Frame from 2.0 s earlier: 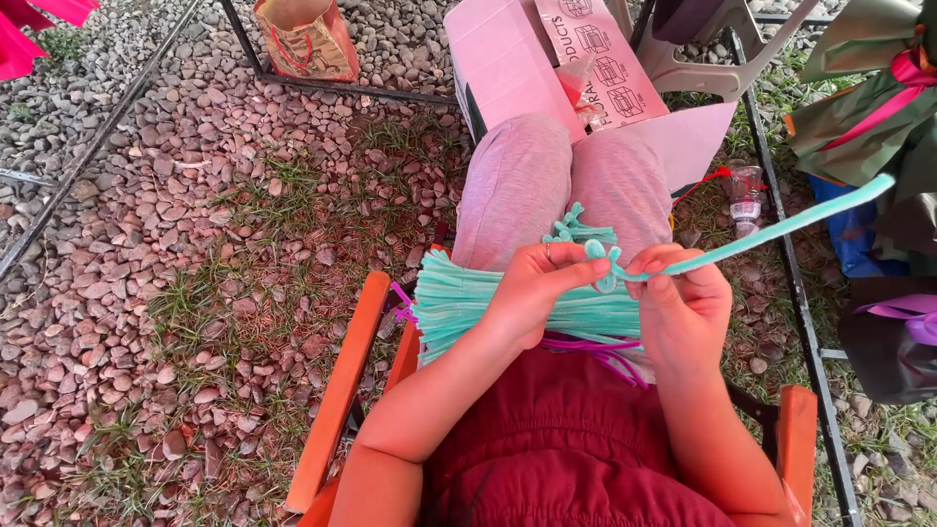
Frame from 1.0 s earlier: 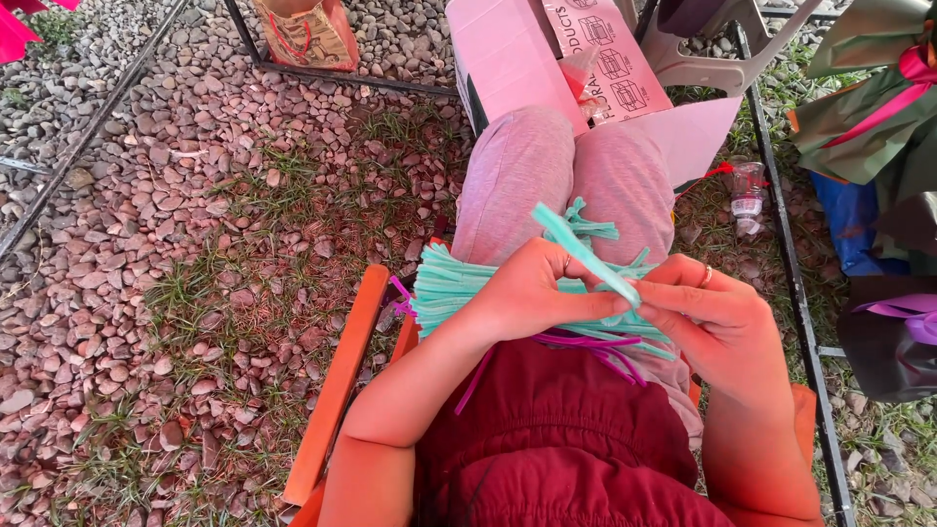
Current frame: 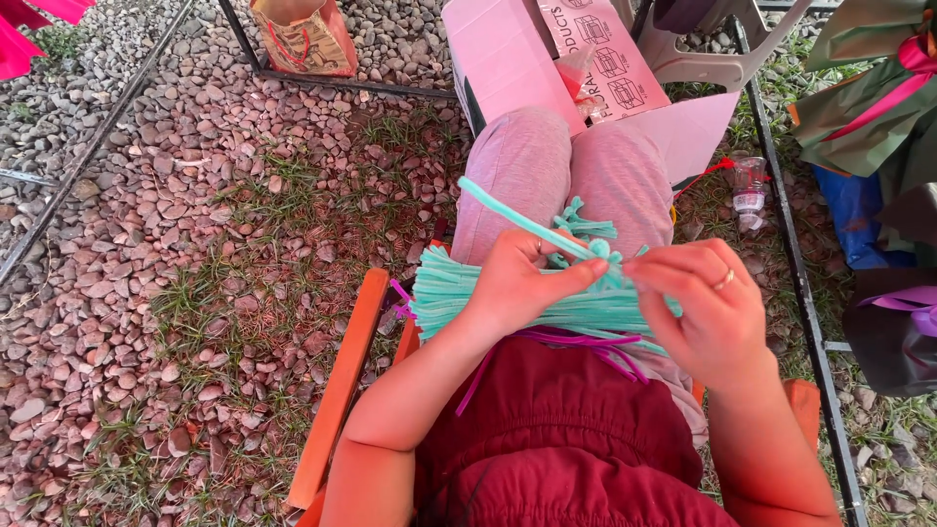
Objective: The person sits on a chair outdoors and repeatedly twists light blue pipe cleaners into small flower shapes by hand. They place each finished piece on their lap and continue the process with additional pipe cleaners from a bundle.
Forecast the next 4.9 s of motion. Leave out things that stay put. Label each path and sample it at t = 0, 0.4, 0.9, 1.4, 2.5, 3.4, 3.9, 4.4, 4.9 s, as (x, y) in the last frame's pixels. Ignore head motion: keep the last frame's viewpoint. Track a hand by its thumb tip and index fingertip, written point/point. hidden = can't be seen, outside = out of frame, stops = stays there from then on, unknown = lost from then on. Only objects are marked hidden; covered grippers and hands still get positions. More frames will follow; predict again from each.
light blue pipe cleaner: (599, 259) (597, 253) (596, 263) (584, 244) (588, 256) (586, 257) (581, 266) (601, 290) (602, 299)
left hand: (601, 267)/(597, 265) (606, 268)/(597, 262) (603, 266)/(592, 272) (593, 256)/(582, 265) (595, 267)/(582, 267) (595, 277)/(582, 269) (584, 281)/(572, 283) (568, 263)/(582, 259) (610, 314)/(605, 309)
right hand: (643, 271)/(630, 271) (620, 265)/(623, 277) (610, 277)/(613, 276) (601, 256)/(603, 262) (614, 263)/(619, 265) (607, 272)/(608, 271) (598, 252)/(608, 263) (615, 254)/(617, 278) (621, 281)/(628, 301)

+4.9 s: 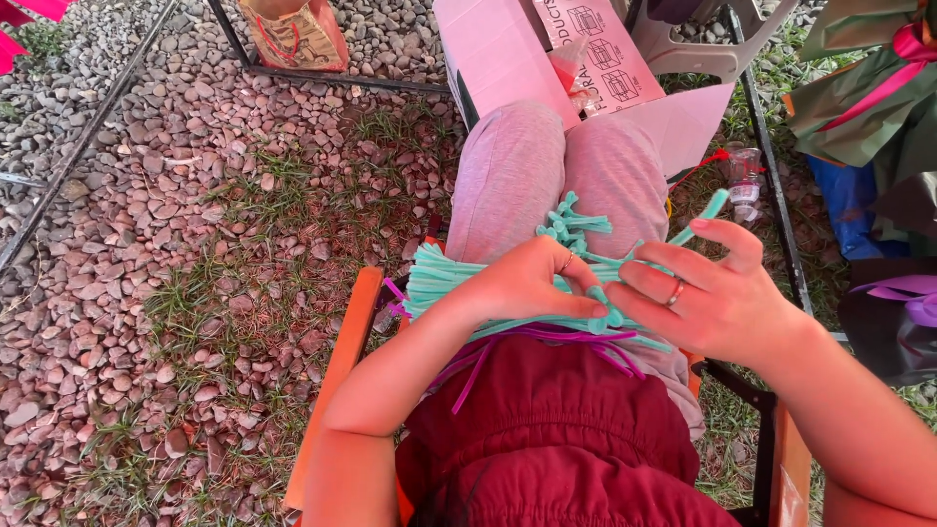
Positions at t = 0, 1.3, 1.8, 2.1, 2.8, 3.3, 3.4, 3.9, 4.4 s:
light blue pipe cleaner: (597, 297) (561, 246) (553, 239) (556, 235) (582, 308) (582, 331) (584, 342) (590, 343) (592, 327)
left hand: (606, 312)/(601, 307) (569, 254)/(562, 256) (559, 246)/(560, 253) (566, 251)/(565, 246) (589, 315)/(584, 309) (583, 342)/(581, 341) (584, 351)/(580, 352) (594, 345)/(579, 350) (594, 331)/(578, 337)
right hand: (617, 280)/(624, 300) (579, 241)/(582, 244) (575, 250)/(565, 247) (575, 258)/(567, 246) (589, 296)/(585, 288) (604, 298)/(595, 296) (610, 307)/(592, 320) (603, 333)/(603, 333) (616, 320)/(603, 309)

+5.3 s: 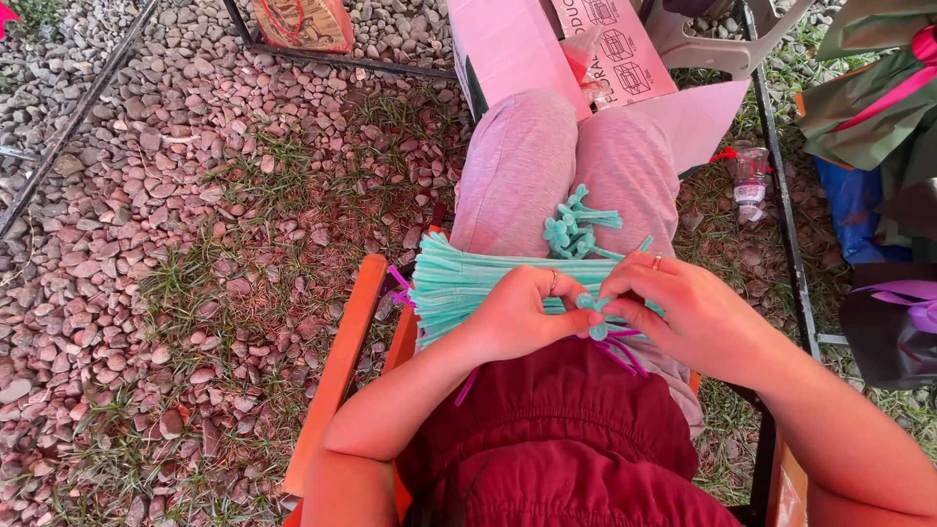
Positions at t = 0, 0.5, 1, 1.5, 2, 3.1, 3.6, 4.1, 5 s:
light blue pipe cleaner: (594, 312) (604, 281) (601, 297) (602, 309) (604, 316) (585, 283) (579, 289) (587, 320) (583, 338)
left hand: (603, 318)/(587, 332) (596, 282)/(593, 285) (595, 300)/(589, 295) (597, 319)/(588, 319) (594, 303)/(592, 308) (586, 288)/(581, 277) (589, 300)/(581, 273) (583, 324)/(585, 310) (577, 348)/(591, 337)
right hand: (611, 308)/(608, 300) (616, 280)/(618, 286) (614, 297)/(620, 296) (647, 324)/(634, 312) (617, 311)/(624, 312) (599, 317)/(585, 285) (597, 309)/(594, 314) (599, 303)/(599, 302) (618, 350)/(604, 346)

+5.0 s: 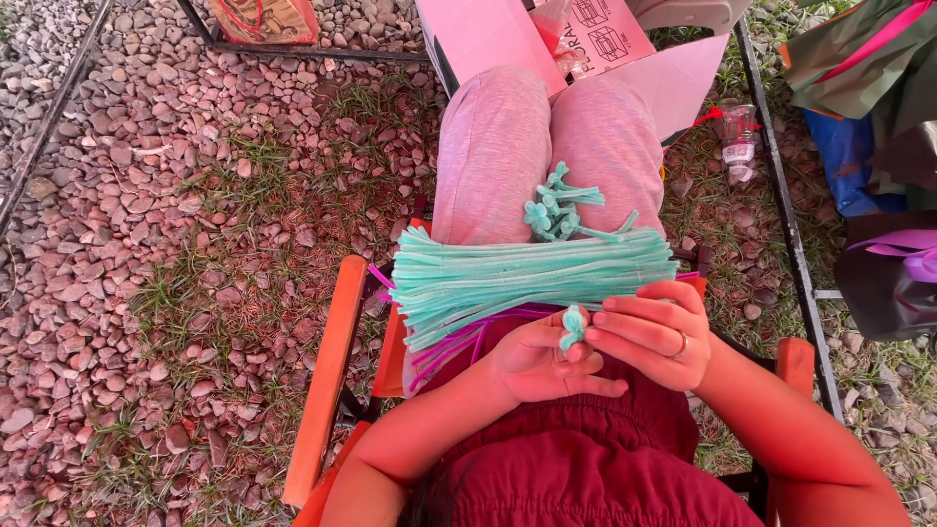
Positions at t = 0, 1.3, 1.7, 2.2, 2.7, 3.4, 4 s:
light blue pipe cleaner: (572, 326) (574, 303) (559, 291) (560, 287) (564, 292) (567, 301) (574, 291)
left hand: (568, 336)/(582, 324) (573, 312)/(578, 293) (553, 298)/(558, 282) (558, 291)/(561, 275) (557, 296)/(559, 283) (568, 306)/(567, 292) (559, 305)/(575, 274)
right hand: (607, 339)/(593, 336) (594, 286)/(591, 290) (579, 290)/(581, 290) (579, 287)/(579, 284) (584, 291)/(585, 275) (576, 296)/(583, 299) (590, 287)/(594, 289)

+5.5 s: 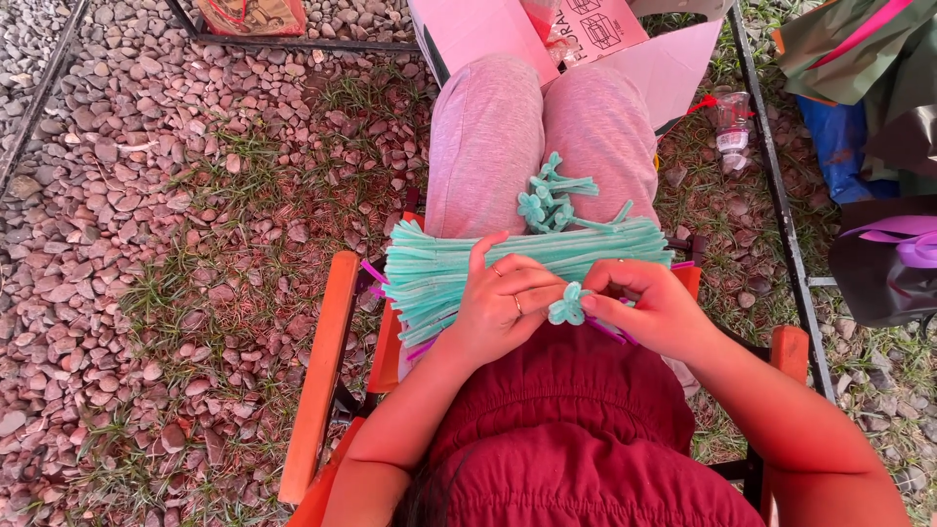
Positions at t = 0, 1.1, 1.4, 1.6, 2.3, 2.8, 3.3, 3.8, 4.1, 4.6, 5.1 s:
light blue pipe cleaner: (570, 305) (579, 320) (574, 291) (565, 289) (566, 293) (570, 294) (590, 333) (595, 331) (571, 287) (566, 299) (560, 305)
left hand: (558, 292)/(566, 299) (566, 305)/(566, 313) (566, 295)/(570, 292) (564, 294)/(565, 287) (567, 294)/(561, 294) (565, 300)/(560, 309) (580, 324)/(578, 332) (587, 331)/(586, 334) (571, 295)/(562, 298) (566, 298)/(562, 303) (559, 305)/(561, 297)
right hand: (581, 298)/(590, 309) (586, 300)/(592, 305) (624, 267)/(620, 244) (589, 307)/(590, 296) (584, 305)/(583, 293) (576, 312)/(580, 309) (585, 317)/(583, 313) (591, 319)/(587, 311) (569, 315)/(577, 295) (571, 321)/(570, 312) (578, 324)/(572, 319)

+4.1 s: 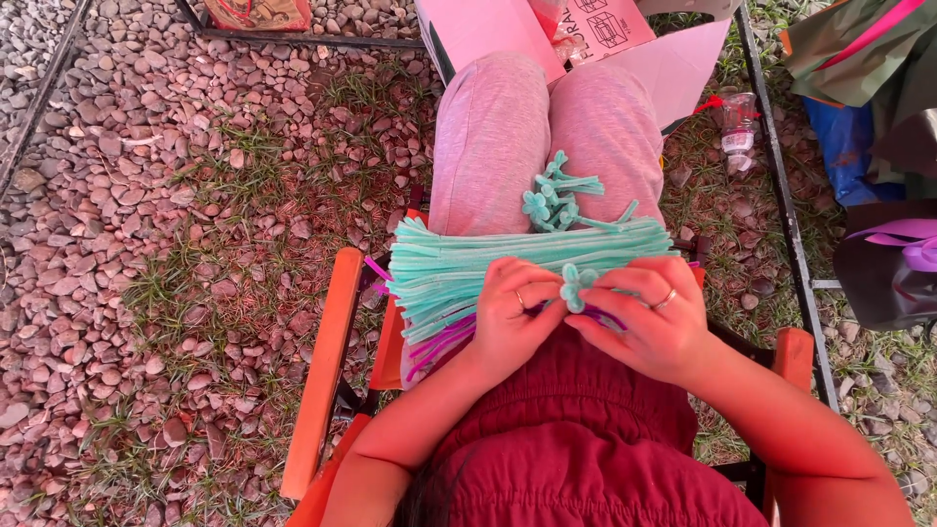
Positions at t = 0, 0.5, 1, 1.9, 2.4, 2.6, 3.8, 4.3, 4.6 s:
light blue pipe cleaner: (577, 287) (571, 299) (565, 305) (545, 185) stops
light blue pipe cleaner: hidden hidden hidden hidden hidden hidden (607, 264) (497, 206) (504, 247)
left hand: (576, 295)/(566, 298) (571, 298)/(567, 303) (564, 306)/(565, 297) (507, 263)/(483, 223) (567, 288)/(561, 249) (548, 268)/(547, 251) (313, 247)/(330, 271) (590, 257)/(587, 214) (566, 242)/(572, 238)
right hand: (574, 315)/(582, 295) (576, 322)/(575, 312) (583, 325)/(577, 319) (595, 223)/(587, 195) (603, 254)/(608, 249) (621, 251)/(620, 243) (884, 279)/(875, 263) (633, 222)/(636, 219) (599, 244)/(598, 240)

